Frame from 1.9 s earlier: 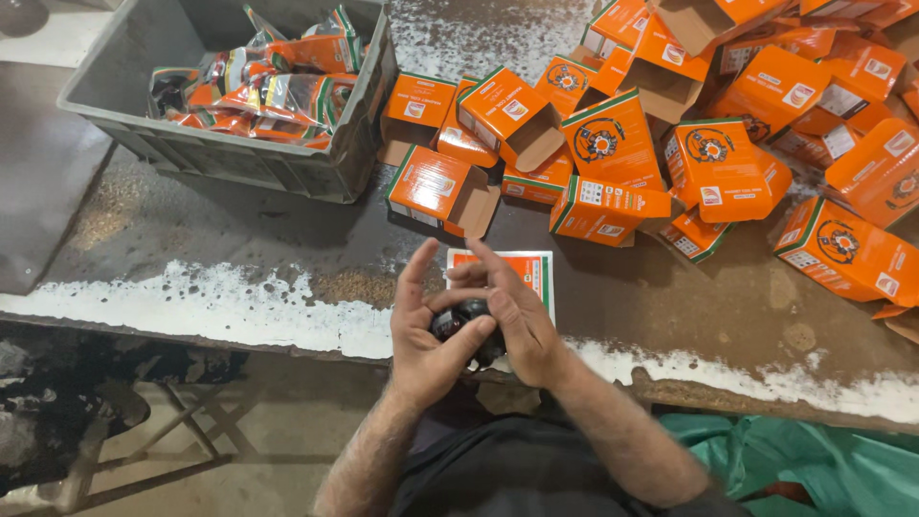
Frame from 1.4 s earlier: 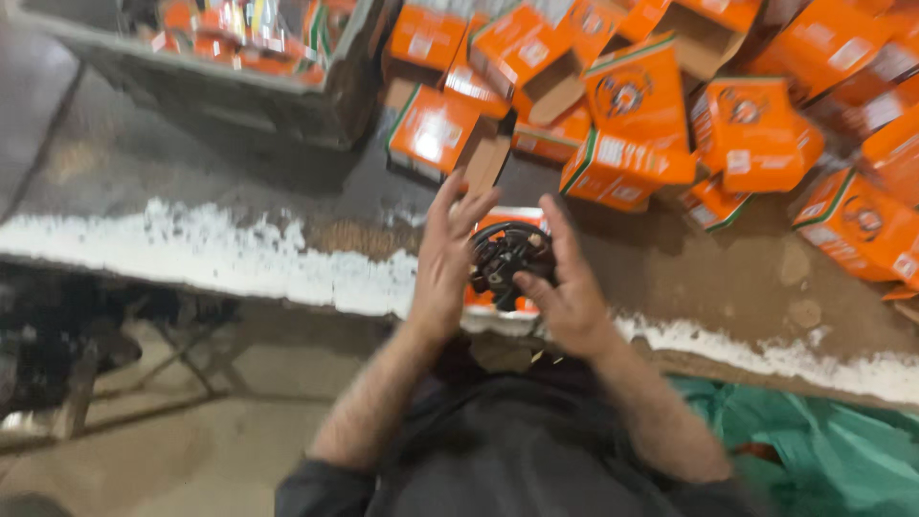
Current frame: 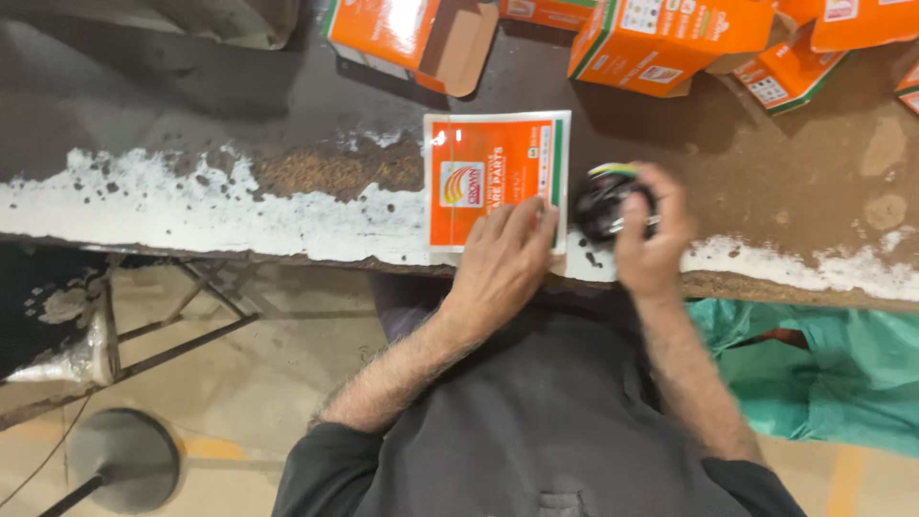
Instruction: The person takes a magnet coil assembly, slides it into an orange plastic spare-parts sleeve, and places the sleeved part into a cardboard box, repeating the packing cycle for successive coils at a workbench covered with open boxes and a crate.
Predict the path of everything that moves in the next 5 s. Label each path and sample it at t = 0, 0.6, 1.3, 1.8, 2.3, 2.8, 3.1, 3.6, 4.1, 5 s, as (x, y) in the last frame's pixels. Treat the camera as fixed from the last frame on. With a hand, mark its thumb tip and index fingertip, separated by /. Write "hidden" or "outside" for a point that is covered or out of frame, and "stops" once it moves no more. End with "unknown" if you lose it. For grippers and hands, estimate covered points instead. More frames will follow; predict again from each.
black magnet coil assembly with cable: (615, 205) (616, 206) (630, 196) (584, 199) (583, 192) (574, 187) (562, 161) (536, 152) (587, 138) hidden
orange plastic spare-parts sleeve: (495, 180) (444, 166) (488, 190) (482, 192) (484, 193) (485, 195) (501, 202) (497, 191) (506, 174) (516, 289)
left hand: (557, 266)/(552, 210) (420, 202)/(435, 196) (552, 186)/(534, 189) (549, 195)/(533, 198) (535, 186)/(523, 188) (557, 193)/(540, 196) (535, 117)/(523, 106) (528, 82)/(532, 89) (558, 284)/(557, 245) (564, 218)/(557, 214)
right hand: (637, 198)/(642, 172) (638, 196)/(645, 170) (656, 191)/(676, 145) (588, 176)/(589, 118) (592, 176)/(589, 102) (568, 161)/(578, 79) (559, 164)/(595, 64) (525, 164)/(571, 31) (565, 171)/(613, 101) (594, 262)/(569, 238)

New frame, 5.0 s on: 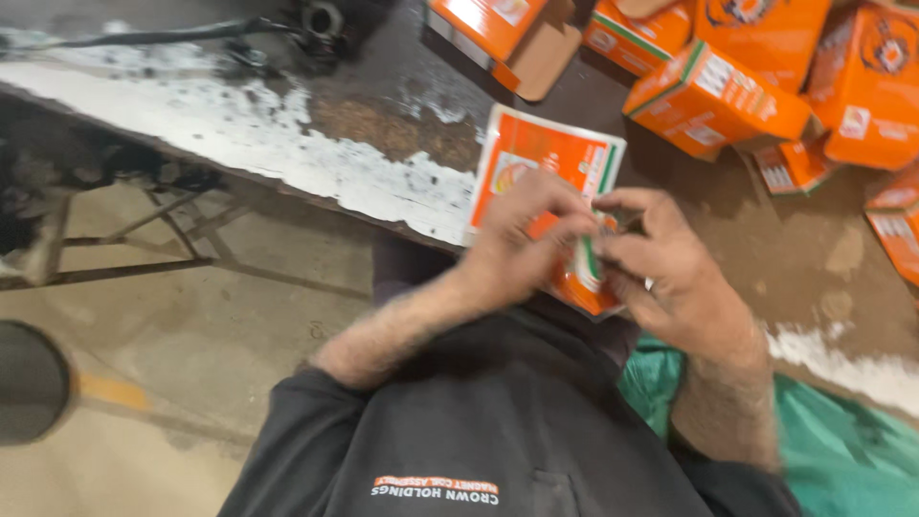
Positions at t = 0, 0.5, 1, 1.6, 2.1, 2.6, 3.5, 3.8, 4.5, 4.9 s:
black magnet coil assembly with cable: (319, 29) (319, 29) (319, 29) (350, 84) (369, 103) (368, 113) (410, 196) (423, 217) (423, 209) (486, 235)
right hand: (599, 278)/(586, 249) (651, 251)/(671, 224) (660, 253)/(669, 233) (601, 234)/(608, 198) (418, 187)/(421, 153) (410, 142)/(409, 106) (544, 160)/(540, 145) (688, 149)/(583, 132) (582, 238)/(548, 227) (573, 242)/(607, 233)

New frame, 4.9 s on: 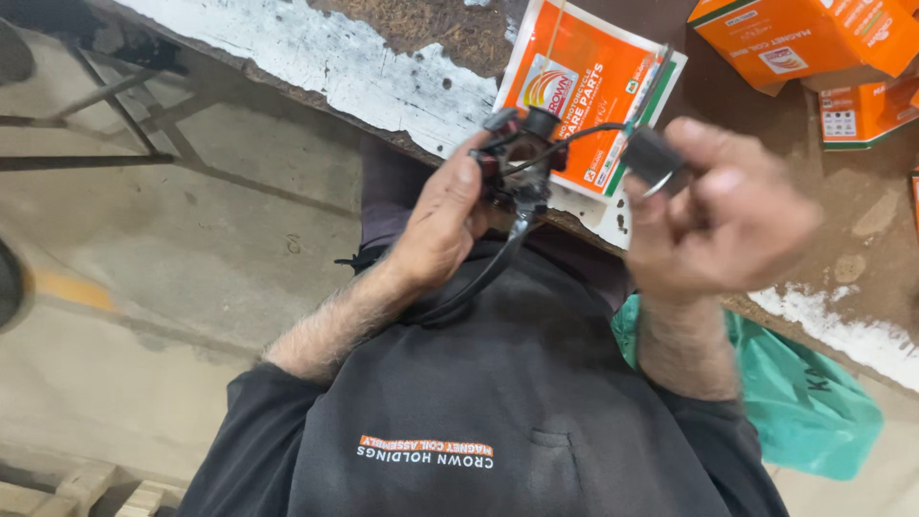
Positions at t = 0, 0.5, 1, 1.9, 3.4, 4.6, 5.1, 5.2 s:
black magnet coil assembly with cable: (520, 155) (519, 131) (508, 131) (465, 73) (515, 174) (564, 143) (576, 99) (586, 86)
left hand: (463, 160)/(509, 121) (470, 152)/(494, 105) (463, 150)/(487, 93) (398, 99)/(418, 15) (494, 57)/(550, 111) (584, 171)/(628, 35) (650, 60)/outside (639, 33)/outside
right hand: (627, 174)/(674, 167) (546, 167)/(559, 164) (532, 167)/(529, 168) (523, 157)/(550, 91) (625, 97)/(630, 86) (620, 136)/(661, 30) (699, 77)/outside (681, 114)/(740, 8)

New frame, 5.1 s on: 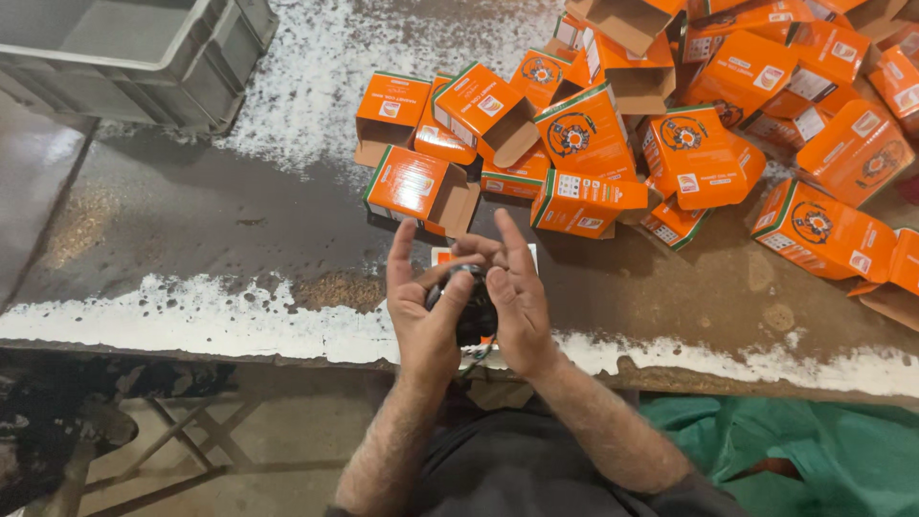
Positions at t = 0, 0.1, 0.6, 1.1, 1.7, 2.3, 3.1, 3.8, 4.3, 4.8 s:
black magnet coil assembly with cable: (468, 304) (471, 295) (499, 323) (494, 294) (591, 299) (583, 299) (557, 298) (550, 299) (528, 294) (548, 273)
orange plastic spare-parts sleeve: (482, 273) (482, 273) (482, 273) (482, 273) (487, 297) (437, 287) (496, 292) (494, 295) (493, 298) (497, 289)
left hand: (471, 278)/(410, 222) (458, 271)/(405, 229) (496, 300)/(495, 247) (451, 269)/(436, 238) (528, 355)/(522, 306) (411, 309)/(422, 303) (525, 316)/(518, 312) (517, 283)/(506, 275) (524, 256)/(523, 253) (556, 398)/(548, 367)
right hand: (499, 275)/(499, 220) (505, 293)/(516, 234) (512, 340)/(526, 252) (490, 334)/(528, 260) (602, 284)/(611, 264) (591, 293)/(604, 272) (570, 293)/(580, 266) (535, 291)/(541, 232) (526, 300)/(545, 217) (524, 302)/(556, 247)

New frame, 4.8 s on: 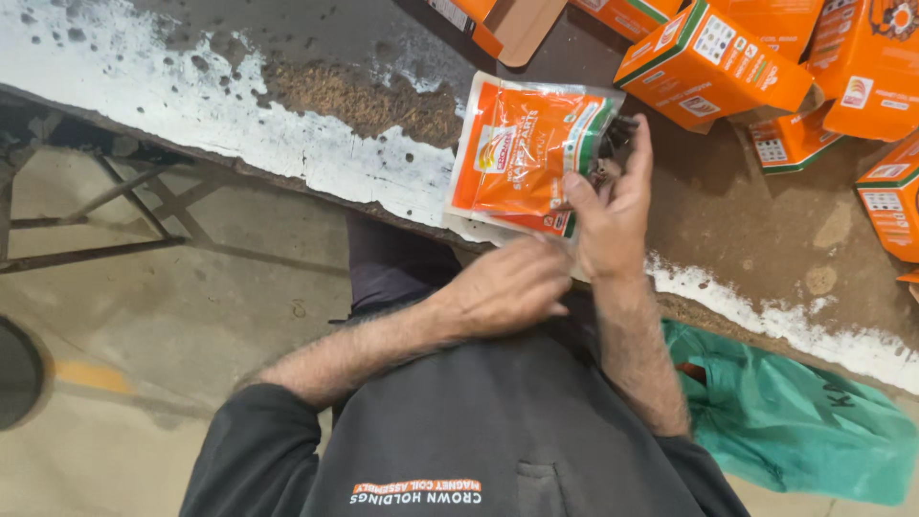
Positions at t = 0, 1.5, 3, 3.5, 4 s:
black magnet coil assembly with cable: (610, 151) (605, 275) hidden hidden hidden
orange plastic spare-parts sleeve: (531, 148) (580, 287) hidden hidden hidden
left hand: (562, 300)/(568, 267) (572, 233)/(574, 233) unknown
right hand: (567, 179)/(634, 118) (605, 306)/(619, 272) (638, 197)/(689, 168) (632, 225)/(665, 202) (634, 232)/(670, 204)

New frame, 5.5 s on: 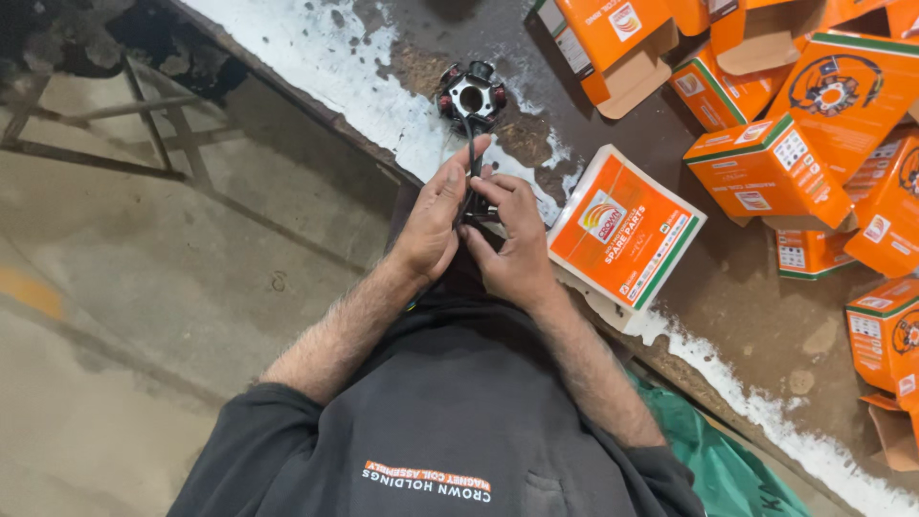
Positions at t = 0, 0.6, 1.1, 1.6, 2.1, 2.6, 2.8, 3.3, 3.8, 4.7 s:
black magnet coil assembly with cable: (471, 98) (472, 99) (483, 116) (520, 207) (542, 186) (550, 166) (563, 124) (565, 196) (567, 198) (602, 239)
left hand: (455, 166)/(483, 142) (452, 169)/(472, 143) (461, 177)/(460, 145) (479, 207)/(515, 189) (510, 210)/(526, 155) (524, 207)/(535, 136) (518, 177)/(526, 99) (557, 168)/(547, 154) (560, 188)/(551, 149) (602, 257)/(643, 170)
right hand: (469, 231)/(476, 183) (519, 162)/(530, 129) (508, 138)/(537, 119) (580, 195)/(611, 178) (554, 219)/(574, 216) (558, 209)/(564, 194) (584, 235)/(592, 158) (636, 248)/(656, 242) (559, 263)/(593, 195) (641, 241)/(686, 159)

